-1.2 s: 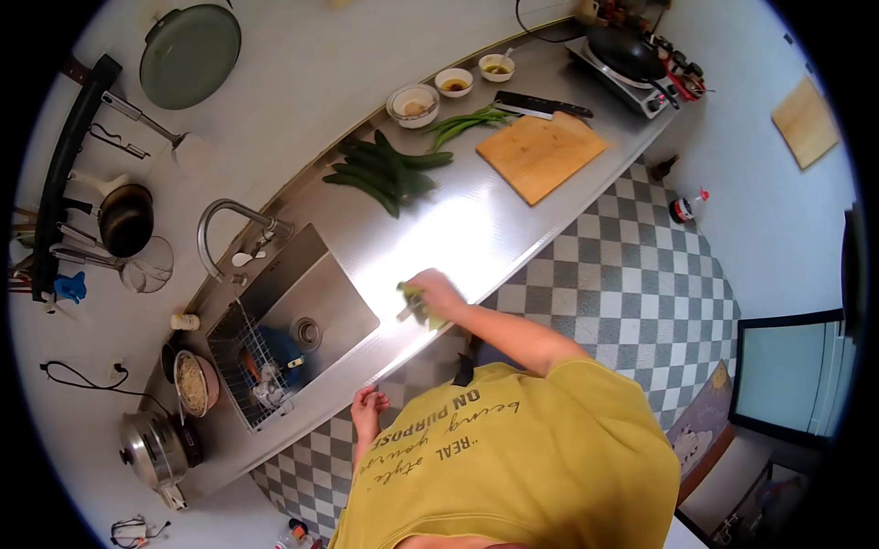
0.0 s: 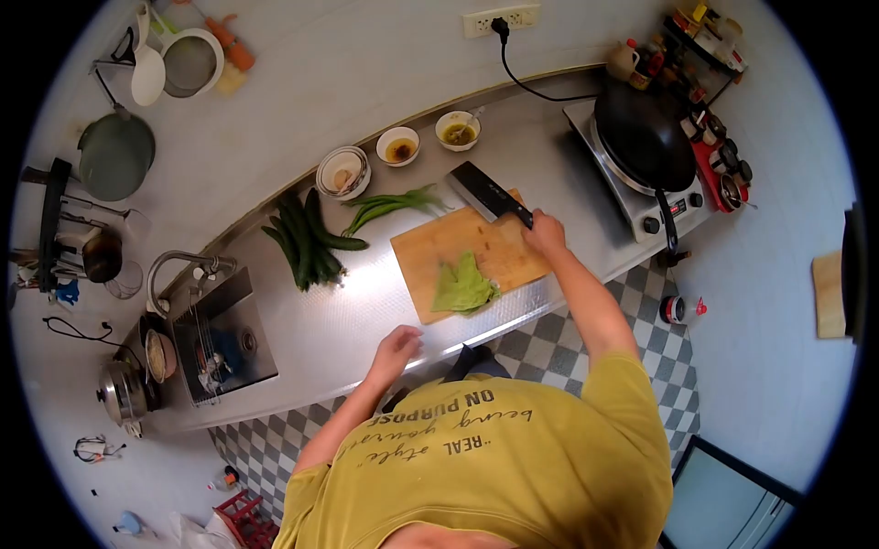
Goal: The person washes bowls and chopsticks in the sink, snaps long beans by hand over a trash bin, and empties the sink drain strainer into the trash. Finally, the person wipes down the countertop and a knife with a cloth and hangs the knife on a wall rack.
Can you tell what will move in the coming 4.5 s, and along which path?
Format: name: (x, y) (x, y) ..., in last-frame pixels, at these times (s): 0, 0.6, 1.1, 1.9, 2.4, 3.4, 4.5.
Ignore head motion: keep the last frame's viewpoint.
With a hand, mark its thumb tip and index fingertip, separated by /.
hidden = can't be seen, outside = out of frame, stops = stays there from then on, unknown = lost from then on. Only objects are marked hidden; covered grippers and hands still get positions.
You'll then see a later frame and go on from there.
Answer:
green cloth: (464, 285) (448, 292) (292, 357) (251, 317) (194, 369) (236, 347) (236, 347)
black cleaver knife: (488, 195) (348, 281) (245, 389) (210, 409) (204, 399) (152, 419) hidden
left hand: (416, 340)/(420, 336) (394, 313)/(399, 312) (300, 408)/(306, 400) (232, 438)/(220, 425) (217, 414)/(208, 404) (134, 379)/(140, 365) (201, 403)/(201, 397)
right hand: (528, 230)/(534, 218) (469, 292)/(461, 269) (298, 372)/(285, 354) (237, 295)/(237, 296) (201, 388)/(189, 381) (135, 390)/(131, 383) unknown

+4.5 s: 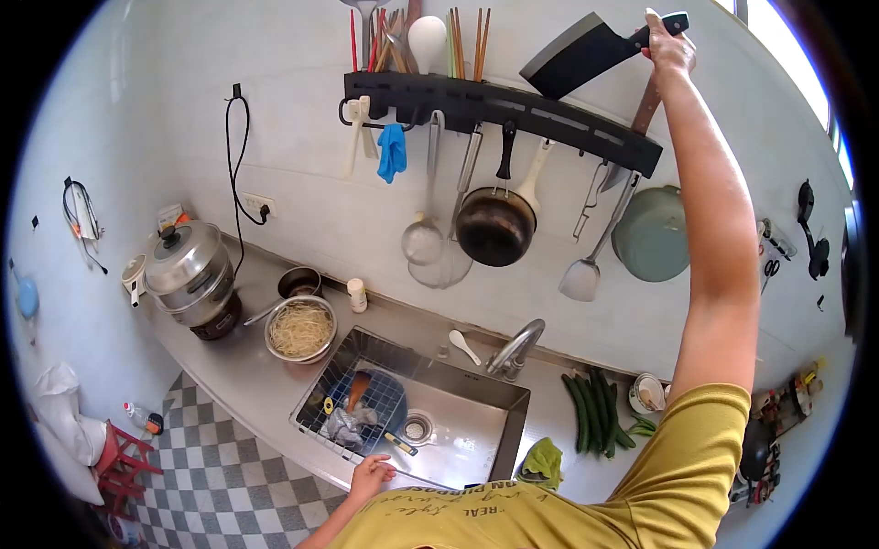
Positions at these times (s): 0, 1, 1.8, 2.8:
green cloth: (541, 463) (541, 463) (541, 463) (617, 522)
black cleaver knife: (591, 54) (553, 112) hidden hidden
left hand: (384, 467)/(388, 460) (382, 463)/(385, 457) (381, 481)/(385, 476) outside/(547, 544)
right hand: (641, 11)/(649, 29) (554, 55)/(585, 52) (535, 428)/(536, 414) (607, 522)/(608, 514)

